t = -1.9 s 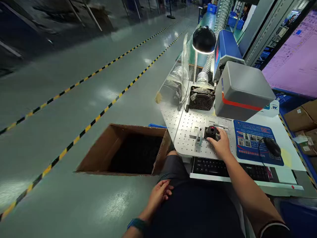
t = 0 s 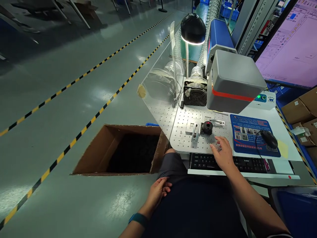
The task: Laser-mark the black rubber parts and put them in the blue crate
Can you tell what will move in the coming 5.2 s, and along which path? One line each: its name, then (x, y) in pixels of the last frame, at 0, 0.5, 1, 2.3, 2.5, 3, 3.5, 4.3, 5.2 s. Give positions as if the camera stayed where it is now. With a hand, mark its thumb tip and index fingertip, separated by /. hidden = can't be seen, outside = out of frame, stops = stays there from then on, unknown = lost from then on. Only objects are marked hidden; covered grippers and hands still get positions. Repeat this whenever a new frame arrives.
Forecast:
black rubber part with center hole: (207, 128) (207, 128) (210, 131) (211, 199) (211, 200) (215, 197) (210, 189) (206, 185) (212, 136)
left hand: (169, 177)/(168, 178) (168, 177)/(168, 178) (173, 179)/(172, 182) (217, 233)/(207, 171) (216, 236)/(201, 169) (225, 223)/(215, 184) (215, 201)/(211, 181) (206, 188)/(210, 179) (187, 185)/(188, 180)
right hand: (213, 145)/(214, 138) (209, 135)/(214, 125) (208, 136)/(214, 125) (212, 217)/(207, 190) (209, 219)/(207, 192) (213, 212)/(209, 189) (213, 198)/(207, 188) (213, 189)/(204, 186) (208, 140)/(213, 132)

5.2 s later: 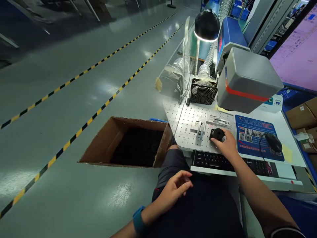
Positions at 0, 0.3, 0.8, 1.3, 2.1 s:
black rubber part with center hole: (217, 135) (212, 127) stops
left hand: (191, 181)/(192, 176) (173, 176)/(172, 177) (172, 170)/(172, 174) stops
right hand: (214, 139)/(218, 131) (209, 131)/(214, 121) (208, 130)/(215, 119) (210, 131)/(214, 124) (225, 151)/(223, 148)

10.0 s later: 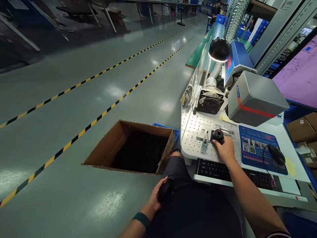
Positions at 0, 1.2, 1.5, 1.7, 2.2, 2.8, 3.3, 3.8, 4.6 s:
black rubber part with center hole: (165, 190) (169, 191) (169, 191) (168, 192) (180, 206) (215, 218) (221, 222) (220, 221) (227, 202)
black rubber part with center hole: (217, 136) (217, 136) (217, 136) (218, 136) (221, 148) (221, 191) (225, 197) (223, 196) (207, 176)
left hand: (168, 179)/(170, 179) (172, 181)/(173, 179) (172, 180)/(174, 179) (172, 181)/(174, 180) (186, 191)/(191, 187) (223, 199)/(223, 198) (230, 210)/(227, 203) (228, 205)/(227, 205) (208, 179)/(211, 179)
right hand: (215, 140)/(219, 138) (218, 142)/(221, 138) (219, 140)/(224, 135) (216, 139)/(222, 132) (219, 153)/(223, 143) (227, 204)/(225, 179) (227, 209)/(225, 196) (227, 203)/(222, 197) (217, 215)/(223, 192)

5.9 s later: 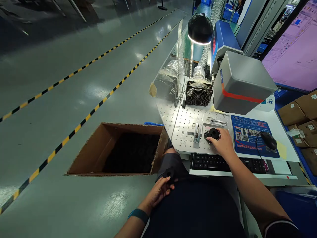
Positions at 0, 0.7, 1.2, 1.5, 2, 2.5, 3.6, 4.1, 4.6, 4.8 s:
black rubber part with center hole: (213, 135) (210, 128) stops
black rubber part with center hole: (169, 176) (171, 174) (171, 174) (171, 173) (171, 173) (198, 191) (224, 202) (228, 201) (226, 211) (226, 212)
left hand: (172, 176)/(172, 177) (173, 175)/(174, 176) (173, 175)/(174, 177) (173, 175)/(175, 177) (173, 174)/(174, 177) (198, 198)/(198, 189) (236, 227)/(217, 177) (243, 224)/(229, 187) (233, 225)/(226, 203) (230, 225)/(223, 201)
right hand: (209, 137)/(215, 129) (208, 132)/(210, 128) (206, 133)/(213, 124) (206, 132)/(211, 126) (207, 133)/(215, 125) (209, 195)/(198, 181) (228, 215)/(218, 192) (225, 217)/(222, 190) (231, 234)/(223, 192) (229, 234)/(223, 198)

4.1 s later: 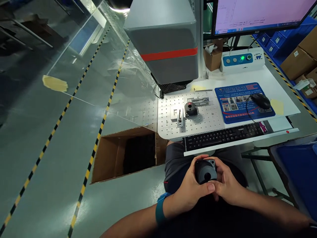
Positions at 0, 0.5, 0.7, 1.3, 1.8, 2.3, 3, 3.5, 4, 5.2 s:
black rubber part with center hole: (206, 172) (207, 180) (207, 181) (200, 181) (205, 188) (204, 185) (201, 184) (203, 175) (203, 176) (201, 171)
left hand: (215, 189)/(209, 159) (210, 191)/(209, 173) (208, 191)/(207, 173) (207, 190)/(204, 180) (205, 196)/(205, 187) (209, 196)/(209, 178) (205, 192)/(210, 180) (202, 177)/(206, 166) (207, 185)/(207, 167) (206, 176)/(205, 161)
right hand: (204, 186)/(204, 163) (209, 198)/(206, 165) (209, 199)/(205, 170) (212, 199)/(207, 183) (211, 206)/(218, 202) (209, 198)/(210, 196) (206, 200)/(207, 200) (204, 178)/(203, 170) (205, 182)/(205, 174) (206, 167)/(204, 168)

